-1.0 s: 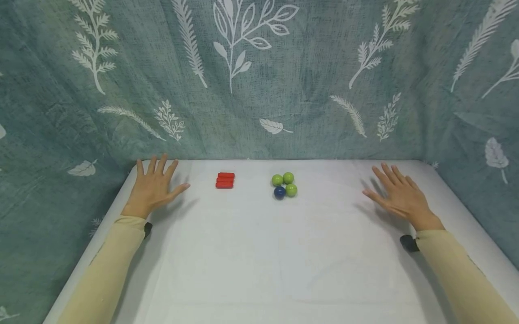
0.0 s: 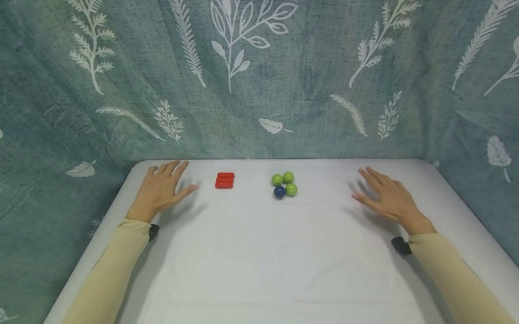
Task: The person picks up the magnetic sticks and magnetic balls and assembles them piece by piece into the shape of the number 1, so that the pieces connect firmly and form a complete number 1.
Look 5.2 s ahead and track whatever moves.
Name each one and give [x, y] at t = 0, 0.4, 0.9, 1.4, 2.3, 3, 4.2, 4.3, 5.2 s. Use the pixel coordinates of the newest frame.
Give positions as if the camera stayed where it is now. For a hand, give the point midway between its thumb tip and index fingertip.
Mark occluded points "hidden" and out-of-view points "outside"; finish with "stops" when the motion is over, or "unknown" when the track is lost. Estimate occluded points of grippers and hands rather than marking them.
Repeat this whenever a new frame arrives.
blue magnetic ball: [279, 193] [279, 193] [279, 193] [279, 193] [279, 191] [279, 192] [277, 185] [277, 183] [274, 176]
red magnetic stick: [224, 185] [224, 185] [224, 185] [224, 185] [225, 188] [225, 189] [235, 188] [238, 188] [262, 189]
left hand: [201, 174] [213, 175] [232, 181] [236, 186] [234, 188] [235, 189] [243, 186] [245, 186] [268, 187]
right hand: [360, 182] [336, 185] [301, 186] [285, 189] [282, 189] [283, 190] [282, 185] [281, 183] [280, 177]

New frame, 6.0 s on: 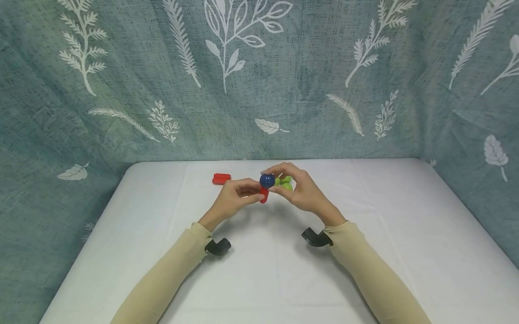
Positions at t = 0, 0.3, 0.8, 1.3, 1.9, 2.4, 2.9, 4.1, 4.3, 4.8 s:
right hand: [273, 181] [274, 180] [274, 181] [274, 181] [278, 177] [292, 177] [289, 184] stops

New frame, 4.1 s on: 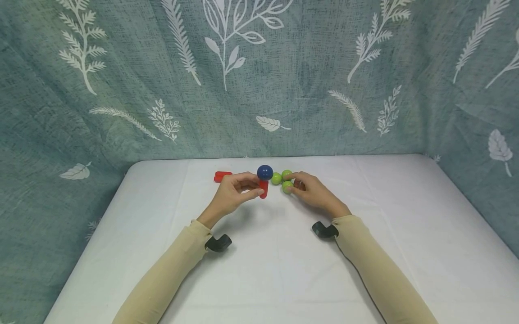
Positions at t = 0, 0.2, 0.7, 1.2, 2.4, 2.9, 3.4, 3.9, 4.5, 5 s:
blue magnetic ball: [265, 172] [265, 172] [261, 171] [258, 168] [265, 161] [268, 165] stops
red magnetic stick: [264, 188] [264, 188] [261, 187] [258, 185] [266, 177] stops
green magnetic ball: [287, 186] [287, 186] [287, 188] [286, 188] [269, 194] stops
left hand: [268, 187] [268, 187] [266, 185] [265, 182] [272, 175] stops
right hand: [290, 183] [290, 184] [291, 185] [291, 186] [275, 194] [276, 192] [274, 192] [274, 193] [275, 194] [284, 182]

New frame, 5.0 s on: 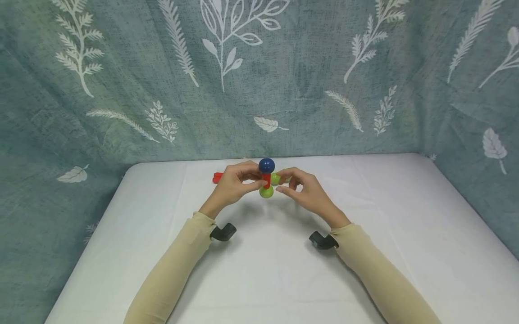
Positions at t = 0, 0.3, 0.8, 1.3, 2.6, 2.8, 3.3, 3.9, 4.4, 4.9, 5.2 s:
red magnetic stick: [216, 181] [216, 181] [216, 181] [216, 181] [216, 181] [216, 181] [224, 182] [223, 182] [229, 179] [250, 180] [266, 192]
left hand: [271, 178] [272, 179] [275, 182] [274, 182] [236, 171] [230, 176] [230, 180] [230, 184] [235, 182] [256, 182] [270, 193]
right hand: [283, 182] [287, 166] [274, 171] [273, 171] [275, 169] [274, 168] [274, 169] [274, 169] [275, 168] [278, 165] [279, 164]

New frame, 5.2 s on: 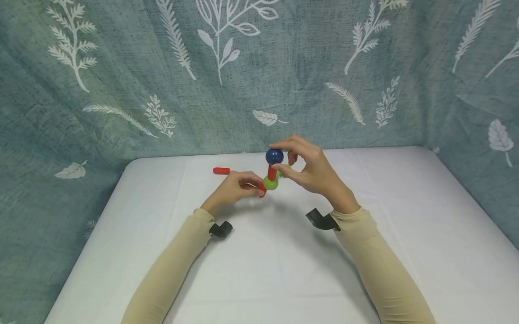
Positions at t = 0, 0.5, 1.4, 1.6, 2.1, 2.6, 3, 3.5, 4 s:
blue magnetic ball: [274, 157] [275, 156] [275, 154] [275, 153] [272, 155] [269, 158] [268, 165] [266, 172] [265, 177]
red magnetic stick: [272, 173] [273, 173] [273, 172] [274, 172] [271, 175] [269, 177] [269, 182] [267, 187] [266, 190]
red magnetic stick: [262, 189] [269, 195] [271, 199] [273, 203] [270, 211] [268, 214] [269, 216] [267, 218] [267, 220]
green magnetic ball: [271, 184] [272, 184] [273, 185] [274, 188] [270, 192] [269, 195] [269, 198] [267, 202] [266, 204]
left hand: [269, 188] [276, 192] [277, 194] [278, 197] [275, 204] [274, 208] [275, 210] [273, 213] [272, 216]
right hand: [278, 159] [278, 159] [279, 157] [280, 157] [277, 158] [275, 159] [273, 165] [272, 171] [272, 175]

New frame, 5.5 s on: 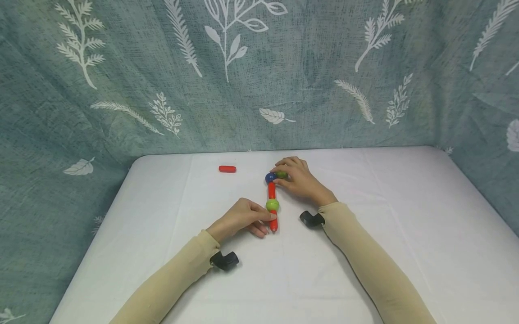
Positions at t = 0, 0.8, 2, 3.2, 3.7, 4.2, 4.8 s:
left hand: [279, 217] [275, 218] [275, 221] [275, 221] [274, 216] [281, 204] [276, 198]

